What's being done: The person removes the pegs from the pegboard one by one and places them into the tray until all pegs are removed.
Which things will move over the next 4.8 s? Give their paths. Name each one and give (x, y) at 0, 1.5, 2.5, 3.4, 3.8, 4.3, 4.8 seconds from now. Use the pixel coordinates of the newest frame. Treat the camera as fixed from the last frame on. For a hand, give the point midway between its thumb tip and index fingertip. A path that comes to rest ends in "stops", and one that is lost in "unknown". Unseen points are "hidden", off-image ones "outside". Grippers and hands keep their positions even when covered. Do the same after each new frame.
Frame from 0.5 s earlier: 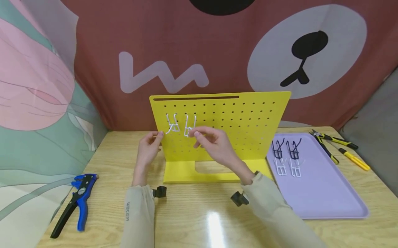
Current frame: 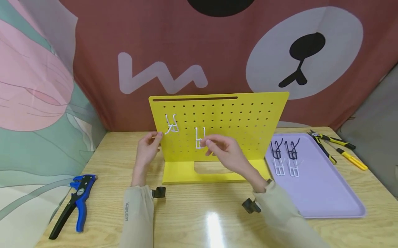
white wire peg hook: (200, 139) (262, 150) (309, 146) (307, 164) stops
right hand: (205, 144) (273, 149) (319, 145) (316, 158) (319, 155) (298, 144) (252, 158)

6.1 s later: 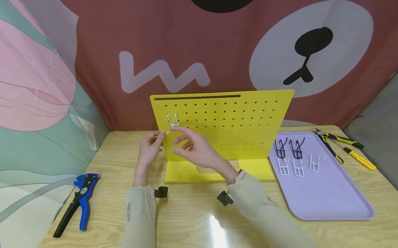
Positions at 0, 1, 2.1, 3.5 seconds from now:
white wire peg hook: (173, 123) (174, 124) (203, 141) (287, 173)
right hand: (172, 140) (172, 134) (210, 142) (294, 170)

